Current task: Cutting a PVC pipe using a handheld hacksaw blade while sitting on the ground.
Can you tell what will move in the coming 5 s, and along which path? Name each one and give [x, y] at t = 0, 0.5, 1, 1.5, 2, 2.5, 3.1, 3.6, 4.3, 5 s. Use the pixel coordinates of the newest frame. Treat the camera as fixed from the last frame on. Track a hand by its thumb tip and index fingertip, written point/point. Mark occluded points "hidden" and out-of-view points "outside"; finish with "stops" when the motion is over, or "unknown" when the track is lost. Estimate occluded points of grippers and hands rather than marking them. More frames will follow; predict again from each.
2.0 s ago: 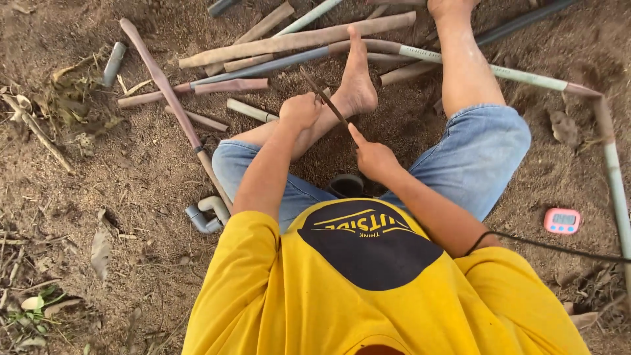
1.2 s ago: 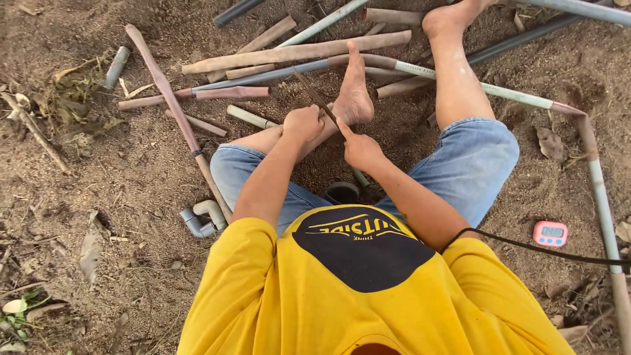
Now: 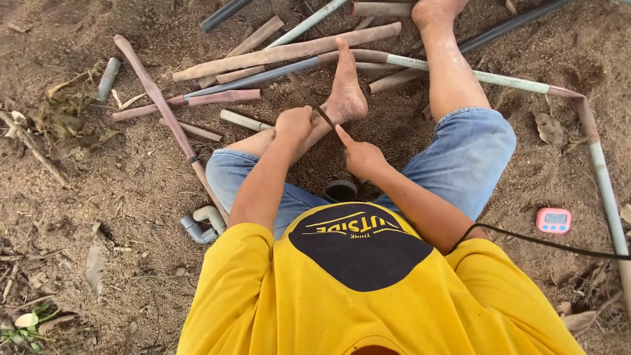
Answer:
hacksaw blade with black handle: [321, 112] [332, 124] [344, 122] [345, 115] [326, 110] [329, 113] [331, 115] [330, 117] [327, 113] [328, 107]
left hand: [312, 123]/[306, 121] [313, 118]/[304, 115] [310, 114]/[307, 109] [315, 116]/[309, 110] [316, 115]/[312, 110] [317, 112]/[311, 108] [316, 112]/[311, 107] [319, 113]/[311, 107] [311, 109]/[308, 106] [316, 110]/[312, 104]
right hand: [350, 149]/[340, 125] [359, 167]/[354, 141] [367, 160]/[367, 131] [358, 138]/[351, 122] [338, 127]/[328, 101] [349, 141]/[342, 117] [351, 148]/[344, 121] [354, 158]/[343, 126] [350, 152]/[338, 119] [350, 141]/[336, 109]

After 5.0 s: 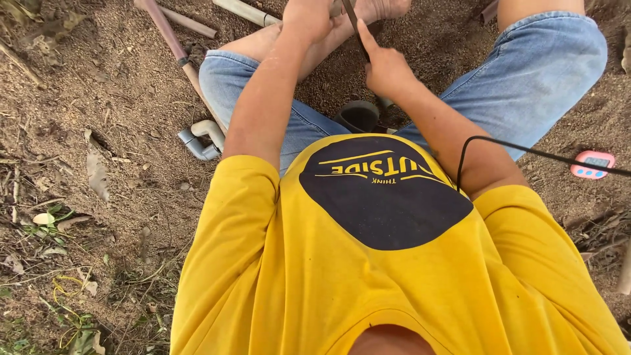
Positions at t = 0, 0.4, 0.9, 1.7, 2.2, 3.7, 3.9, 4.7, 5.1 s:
hacksaw blade with black handle: [351, 15] [351, 19] [348, 18] [353, 28] [350, 19] [348, 17] [352, 11] [331, 5] [340, 28]
short gray PVC pipe piece: [336, 8] [333, 6] [334, 10] [334, 9] [334, 11] hidden [338, 4] [335, 23] [334, 24]
right hand: [373, 68]/[361, 19] [369, 71]/[361, 22] [365, 59]/[355, 10] [375, 87]/[366, 41] [370, 69]/[359, 22] [370, 74]/[363, 28] [367, 49]/[358, 3] [363, 75]/[357, 36] [375, 87]/[367, 53]

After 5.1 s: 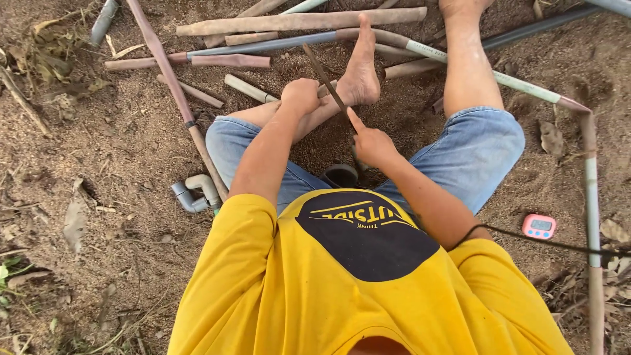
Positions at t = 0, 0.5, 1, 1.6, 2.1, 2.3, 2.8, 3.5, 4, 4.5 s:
short gray PVC pipe piece: [325, 90] [324, 93] [324, 93] [325, 90] [324, 96] [325, 95] [325, 98] [310, 94] [310, 91] [319, 90]
right hand: [358, 134]/[352, 110] [356, 146]/[351, 119] [353, 145]/[348, 118] [351, 146]/[347, 118] [346, 135]/[342, 108] [353, 150]/[349, 123] [348, 142]/[346, 111] [352, 136]/[347, 109] [351, 133]/[346, 106] [351, 135]/[349, 111]

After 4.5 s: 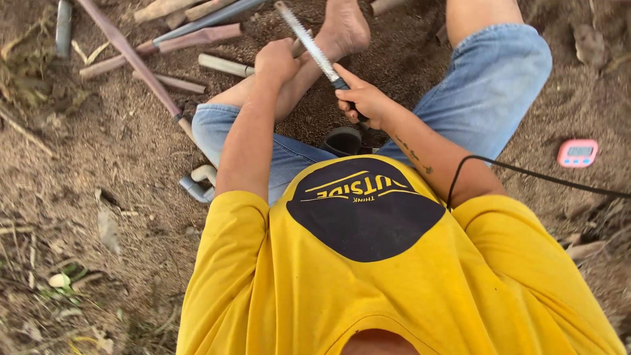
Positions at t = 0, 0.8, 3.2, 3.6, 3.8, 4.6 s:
left hand: [302, 57]/[291, 56] [300, 47]/[299, 48] [299, 45]/[299, 41] [303, 49]/[302, 48] stops
right hand: [339, 95]/[333, 65] [330, 61]/[314, 31] [345, 72]/[328, 40] [337, 67]/[319, 34] [348, 92]/[334, 59] [350, 91]/[342, 54]

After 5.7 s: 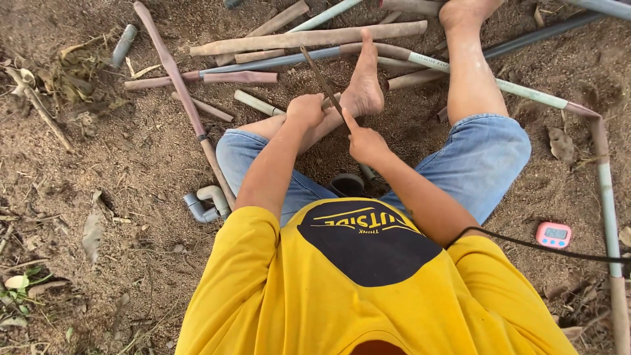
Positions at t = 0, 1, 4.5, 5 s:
hacksaw blade with black handle: [329, 92] [332, 109] [337, 111] [345, 111]
right hand: [354, 135]/[347, 110] [358, 152]/[353, 127] [354, 145]/[348, 116] [360, 140]/[353, 112]

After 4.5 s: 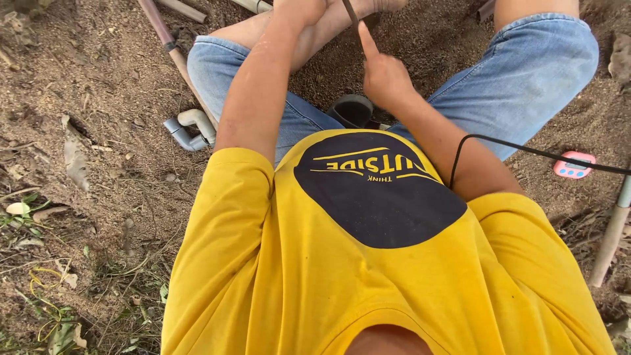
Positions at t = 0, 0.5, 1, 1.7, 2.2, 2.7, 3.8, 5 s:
hacksaw blade with black handle: [351, 14] [362, 14] [366, 21] [349, 2] outside outside outside outside
right hand: [370, 66]/[367, 23] [378, 59]/[374, 16] [386, 90]/[388, 46] [380, 79]/[379, 37] [366, 53]/[360, 13] [363, 51]/[354, 9] [366, 52]/[360, 17] [371, 67]/[362, 26]

